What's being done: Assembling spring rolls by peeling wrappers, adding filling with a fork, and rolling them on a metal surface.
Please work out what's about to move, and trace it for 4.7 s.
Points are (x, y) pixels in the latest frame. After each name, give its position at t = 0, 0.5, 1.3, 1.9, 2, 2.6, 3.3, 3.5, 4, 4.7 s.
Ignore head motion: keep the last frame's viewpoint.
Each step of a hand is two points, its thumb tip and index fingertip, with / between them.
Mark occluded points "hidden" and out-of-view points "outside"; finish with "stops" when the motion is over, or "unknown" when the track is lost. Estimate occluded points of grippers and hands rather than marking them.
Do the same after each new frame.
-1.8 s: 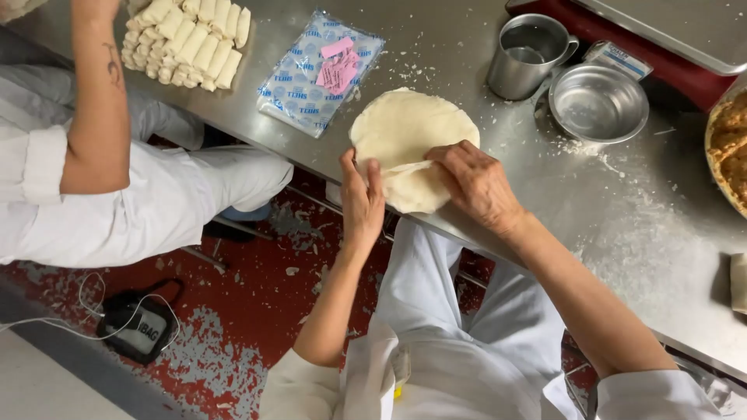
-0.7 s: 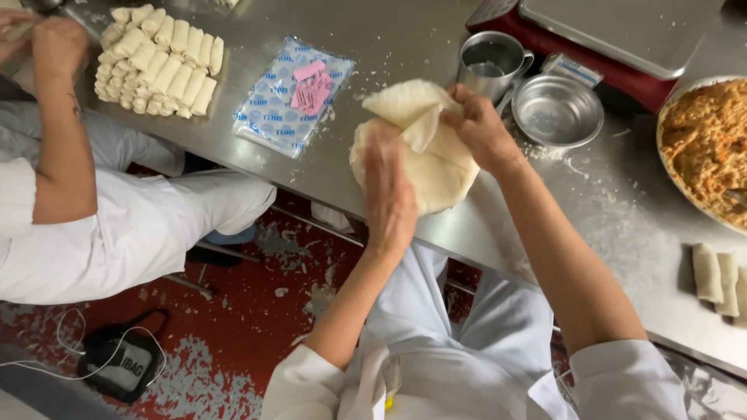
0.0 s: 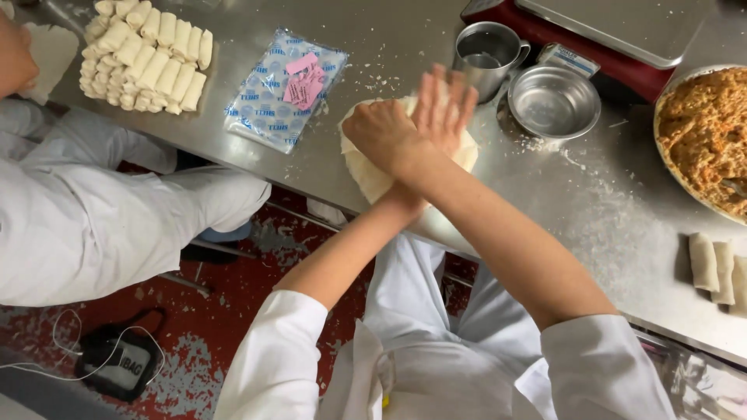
thin spring roll wrapper: (391, 117) (397, 118) (226, 128) (458, 177) (462, 204) (598, 192) (548, 223) (550, 231) stops
left hand: (443, 137)/(462, 121) (407, 81)/(396, 73) (193, 126)/(172, 105) (440, 149)/(429, 141) (441, 154)/(440, 158) (446, 105)/(435, 106) (512, 189)/(518, 171) (535, 222)/(549, 201) (558, 239)/(565, 194) (561, 271)/(587, 232)
right hand: (380, 122)/(372, 134) (423, 146)/(427, 125) (422, 143)/(424, 121) (481, 189)/(499, 149) (515, 171)/(512, 160) (631, 145)/(618, 141) (600, 211)/(618, 185) (605, 218)/(622, 189) (569, 219)/(570, 195) (551, 128)/(561, 108)

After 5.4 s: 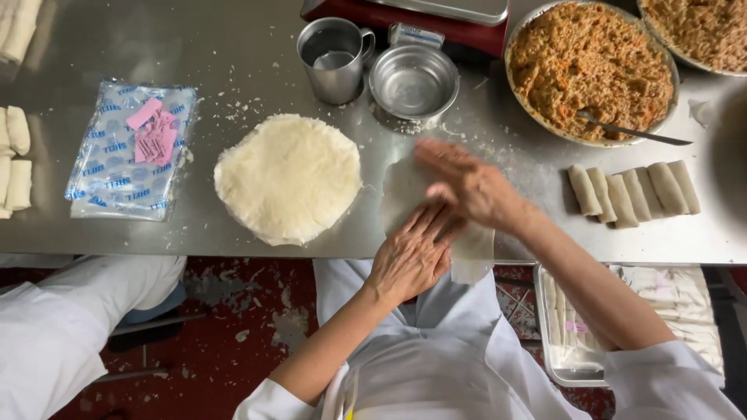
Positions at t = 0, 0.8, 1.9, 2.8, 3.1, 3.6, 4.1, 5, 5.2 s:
metal fork: (631, 131) (613, 115) (684, 82) (573, 181) (493, 248) (490, 243) (491, 236) (579, 169) (613, 133)
left hand: (450, 249)/(463, 220) (446, 265)/(470, 232) (450, 254)/(480, 237) (438, 261)/(410, 224) (431, 262)/(403, 219) (434, 263)/(418, 218) (429, 260)/(418, 232) (428, 251)/(438, 255) (435, 211)/(428, 201)
right hand: (424, 193)/(416, 150) (619, 127)/(620, 134) (688, 85)/(687, 74) (586, 186)/(585, 191) (530, 260)/(505, 252) (513, 244)/(506, 237) (521, 236)/(499, 225) (623, 202)/(618, 193) (643, 135)/(615, 138)

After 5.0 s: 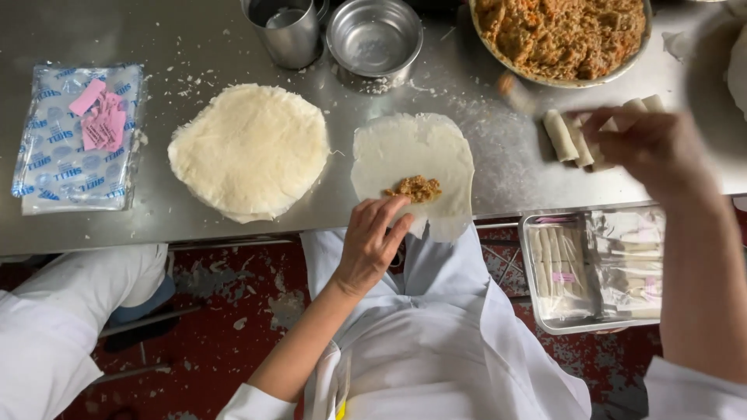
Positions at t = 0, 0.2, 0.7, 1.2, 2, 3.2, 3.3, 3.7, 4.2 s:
thin spring roll wrapper: (413, 175) (420, 168) (408, 148) (404, 143) (412, 151) (421, 142) (421, 142) (408, 140) (404, 145)
metal fork: (549, 111) (582, 70) (593, 85) stops
left hand: (401, 213)/(409, 214) (406, 171)/(397, 160) (399, 177)/(402, 162) (407, 181)/(402, 156) (377, 168)/(373, 166) (401, 181)/(419, 161) (406, 182)/(420, 168) (407, 188)/(420, 164) (410, 189)/(418, 160)
right hand: (594, 141)/(590, 132) (613, 69)/(585, 76) (444, 174)/(444, 142) (408, 174)/(396, 143) (450, 162)/(455, 150) (456, 175)/(447, 162) (458, 175)/(444, 162) (426, 173)/(416, 163) (428, 138)/(410, 132)

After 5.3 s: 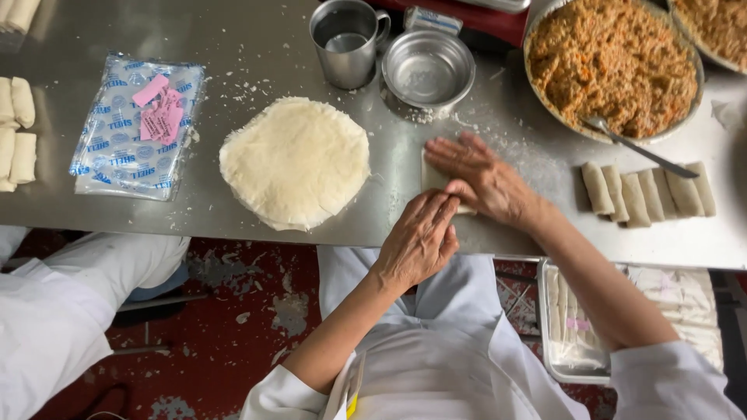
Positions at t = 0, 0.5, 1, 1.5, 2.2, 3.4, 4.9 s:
thin spring roll wrapper: (444, 181) (450, 180) (449, 178) (448, 174) (450, 166) (449, 145) (475, 231)
left hand: (453, 226)/(460, 200) (452, 228)/(458, 199) (445, 219)/(447, 176) (438, 190)/(434, 194) (434, 175)/(445, 165) (438, 152)/(441, 136) (457, 238)/(464, 220)
right hand: (441, 193)/(425, 152) (485, 180)/(467, 149) (473, 206)/(478, 177) (460, 200)/(457, 189) (465, 174)/(460, 163) (456, 157)/(455, 135) (490, 245)/(507, 203)

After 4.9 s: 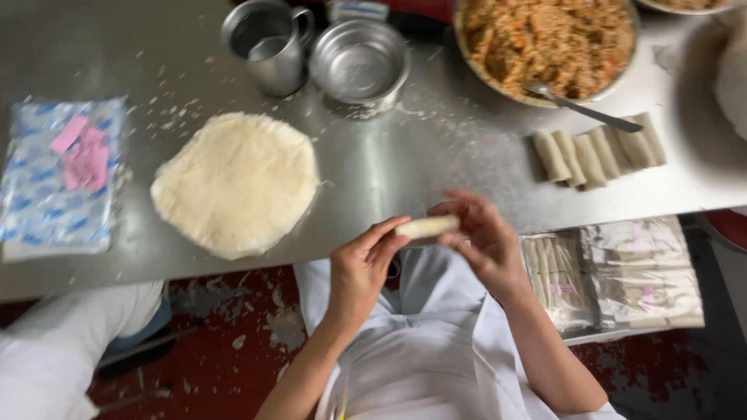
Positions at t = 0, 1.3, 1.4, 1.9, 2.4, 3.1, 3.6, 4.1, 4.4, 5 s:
thin spring roll wrapper: (427, 226) (537, 169) stops
thin spring roll wrapper: hidden (224, 188) (212, 197) (230, 213) (245, 206) (324, 210) (231, 212) (250, 203) (252, 219) (273, 206)
left hand: (406, 239)/(409, 219) (204, 237)/(207, 230) (192, 233)/(190, 227) (201, 273)/(200, 253) (251, 263)/(243, 254) (256, 267)/(272, 230) (222, 260)/(225, 258) (224, 267)/(224, 269) (201, 262)/(204, 243) (217, 266)/(221, 245)
right hand: (442, 239)/(451, 192) (226, 261)/(211, 227) (219, 240)/(215, 236) (236, 272)/(220, 260) (236, 240)/(235, 219) (361, 147)/(350, 137) (230, 266)/(224, 256) (252, 228)/(251, 235) (256, 227)/(254, 234) (287, 206)/(288, 196)

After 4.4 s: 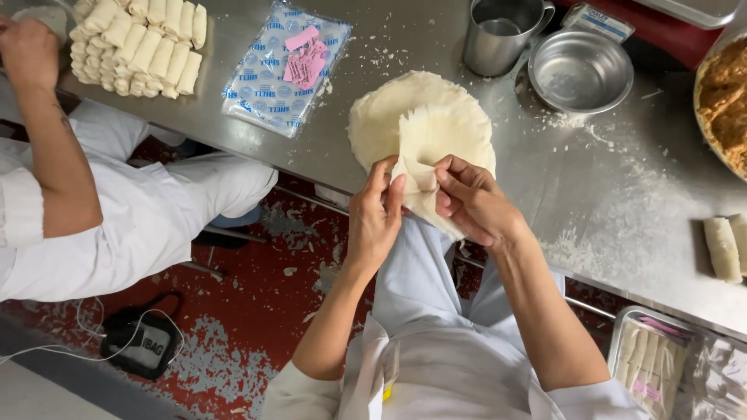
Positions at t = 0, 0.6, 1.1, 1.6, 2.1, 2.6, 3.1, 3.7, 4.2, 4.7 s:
thin spring roll wrapper: (444, 161) (456, 160) (486, 174) (455, 182) (477, 130) (629, 162) (577, 214) (572, 212) (571, 214) (631, 217)
left hand: (398, 175)/(401, 162) (393, 186)/(402, 171) (459, 178)/(462, 162) (417, 155)/(411, 135) (400, 114)/(433, 69) (475, 127)/(470, 73) (540, 189)/(573, 145) (566, 268)/(612, 264) (572, 259)/(613, 259) (617, 171)/(640, 162)
right hand: (437, 171)/(431, 176) (459, 167)/(466, 158) (465, 185)/(481, 183) (481, 173)/(491, 151) (513, 97)/(515, 125) (632, 147)/(602, 152) (625, 229)/(649, 188) (599, 295)/(588, 294) (617, 295)/(618, 289) outside/(744, 108)

